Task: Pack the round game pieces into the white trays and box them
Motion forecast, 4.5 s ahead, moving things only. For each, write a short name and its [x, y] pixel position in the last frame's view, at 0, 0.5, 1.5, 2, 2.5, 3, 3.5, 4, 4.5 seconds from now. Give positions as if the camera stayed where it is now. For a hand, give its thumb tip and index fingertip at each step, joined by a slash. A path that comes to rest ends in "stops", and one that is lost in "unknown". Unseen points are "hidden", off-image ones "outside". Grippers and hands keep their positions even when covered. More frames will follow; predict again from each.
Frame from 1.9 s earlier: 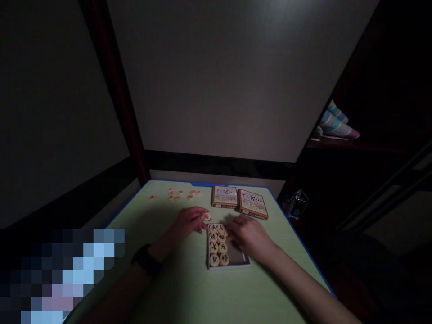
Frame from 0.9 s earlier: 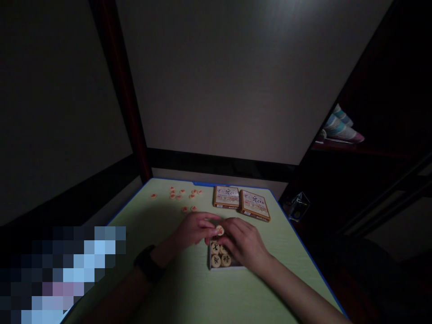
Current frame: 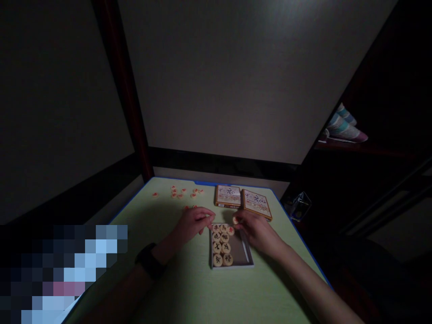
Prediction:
round wooden piece with red character: [236, 221] [231, 230] stops
round wooden piece with red character: [155, 194] [155, 194] [155, 194] hidden hidden hidden hidden [185, 209] [186, 210]
left hand: [216, 218]/[215, 218] [210, 223]/[214, 224] [196, 205]/[198, 203] [167, 201]/[165, 190] [162, 203]/[158, 191] [166, 203]/[171, 196] [173, 205]/[176, 204] [180, 213]/[185, 207] [183, 213]/[185, 212]
right hand: [237, 224]/[232, 222] [234, 232]/[228, 229] [233, 232]/[226, 230] [241, 230]/[231, 229] [242, 229]/[232, 228] [243, 230]/[230, 226] stops

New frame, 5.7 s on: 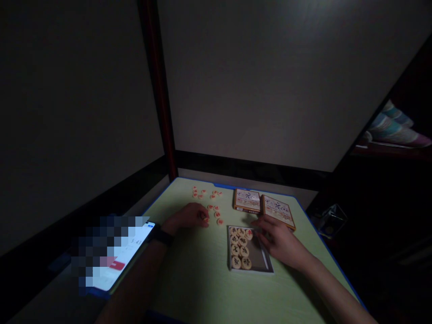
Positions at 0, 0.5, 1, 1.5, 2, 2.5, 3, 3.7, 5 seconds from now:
round wooden piece with red character: [205, 221] [197, 193] [215, 200] [237, 209] [256, 219] hidden hidden hidden hidden
round wooden piece with red character: [200, 196] [210, 200] [221, 205] [235, 210] [248, 222] [240, 218] [240, 220] [245, 225] [256, 234]
left hand: [206, 226]/[207, 223] [199, 195]/[199, 191] [202, 197]/[202, 196] [235, 211]/[240, 207] [248, 225]/[253, 218] [238, 219]/[245, 214] [239, 220]/[246, 217] [244, 228]/[248, 212] [233, 225]/[237, 226]
right hand: [258, 233]/[250, 230] [264, 233]/[250, 225] [261, 233]/[250, 229] [253, 223]/[252, 213] [258, 224]/[252, 219] [257, 238]/[255, 238] [258, 237]/[256, 240] [256, 233]/[245, 216] [261, 237]/[257, 239]

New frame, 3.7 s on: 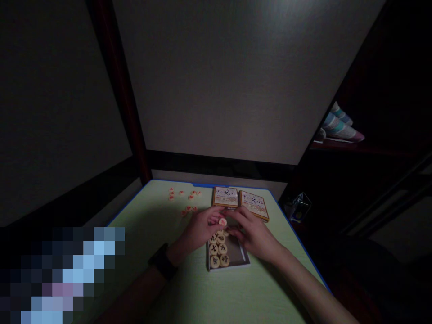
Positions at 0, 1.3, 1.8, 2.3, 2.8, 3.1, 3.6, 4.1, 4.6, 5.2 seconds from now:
round wooden piece with red character: [223, 222] [234, 230] stops
left hand: [223, 225]/[226, 209] [212, 224]/[216, 225] [210, 218]/[212, 220] [177, 194]/[180, 193] [169, 203]/[167, 192] [174, 203]/[175, 193] [176, 199]/[178, 189] [192, 195]/[192, 189] [200, 194]/[201, 187] [199, 208]/[204, 201]
right hand: [233, 229]/[222, 214] [239, 232]/[235, 234] [239, 234]/[234, 233] [239, 227]/[236, 222] [240, 219]/[235, 219] [240, 220]/[234, 221] [239, 220]/[234, 220] [240, 219]/[234, 220] [237, 222]/[233, 224] [235, 222]/[231, 225]

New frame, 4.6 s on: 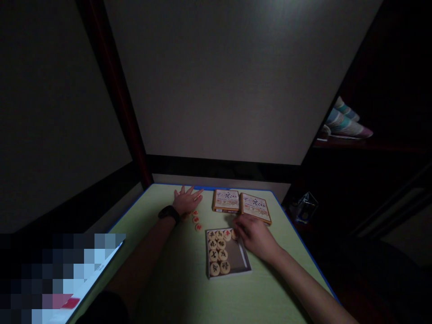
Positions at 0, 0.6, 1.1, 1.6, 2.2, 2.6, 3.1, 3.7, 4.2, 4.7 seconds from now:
left hand: [201, 197]/[202, 190] [200, 211]/[205, 204] [175, 205]/[180, 204] [183, 223]/[183, 216] [183, 230]/[189, 215] [181, 235]/[189, 218] [186, 240]/[188, 226] [193, 228]/[192, 227] [203, 218]/[200, 216] [211, 220]/[214, 214]

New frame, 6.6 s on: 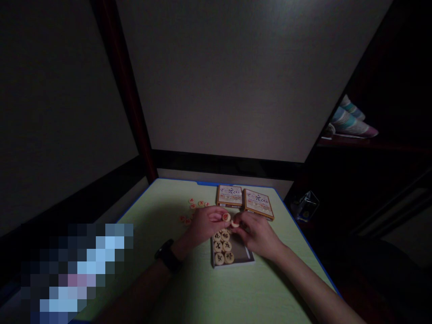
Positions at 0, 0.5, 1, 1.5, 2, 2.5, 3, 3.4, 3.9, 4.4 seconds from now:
round wooden piece with red character: [235, 224] [234, 242] [235, 239] [233, 239] [233, 239] hidden hidden hidden hidden hidden
round wooden piece with red character: [226, 217] [221, 213] [222, 213] [228, 221] [231, 227] [234, 234] stops
left hand: [231, 225]/[228, 215] [227, 221]/[223, 213] [228, 222]/[225, 214] [230, 229]/[228, 221] [233, 232]/[232, 225] [214, 210]/[208, 220] [215, 213]/[208, 221] [213, 209]/[207, 219] [193, 195]/[190, 203] [197, 204]/[197, 208]
right hand: [235, 228]/[235, 228] [242, 244]/[236, 243] [237, 240]/[232, 238] [239, 232]/[230, 223] [234, 231]/[226, 226] [239, 238]/[234, 240] [240, 239]/[232, 238] [240, 239]/[231, 238] [241, 240]/[235, 240] [242, 240]/[235, 238]

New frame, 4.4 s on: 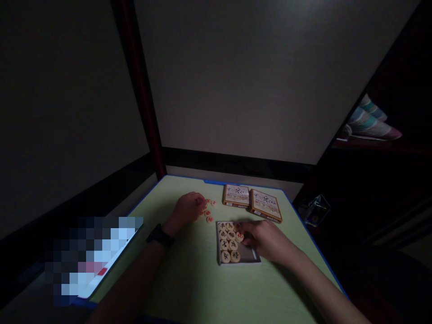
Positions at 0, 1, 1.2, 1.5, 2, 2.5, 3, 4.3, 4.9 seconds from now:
left hand: [204, 202]/[204, 206] [197, 221]/[197, 218] [200, 221]/[198, 220] [198, 224]/[201, 221] [196, 222]/[199, 220] [194, 224]/[199, 220] [195, 227]/[199, 220] [197, 228]/[201, 219] [210, 227]/[216, 216]
right hand: [248, 240]/[241, 238] [254, 223]/[260, 219] [255, 222]/[259, 219] [252, 225]/[255, 224] [252, 223]/[255, 223] [250, 220]/[250, 221] [215, 218]/[214, 216] [207, 221]/[202, 216] [208, 220]/[202, 217]

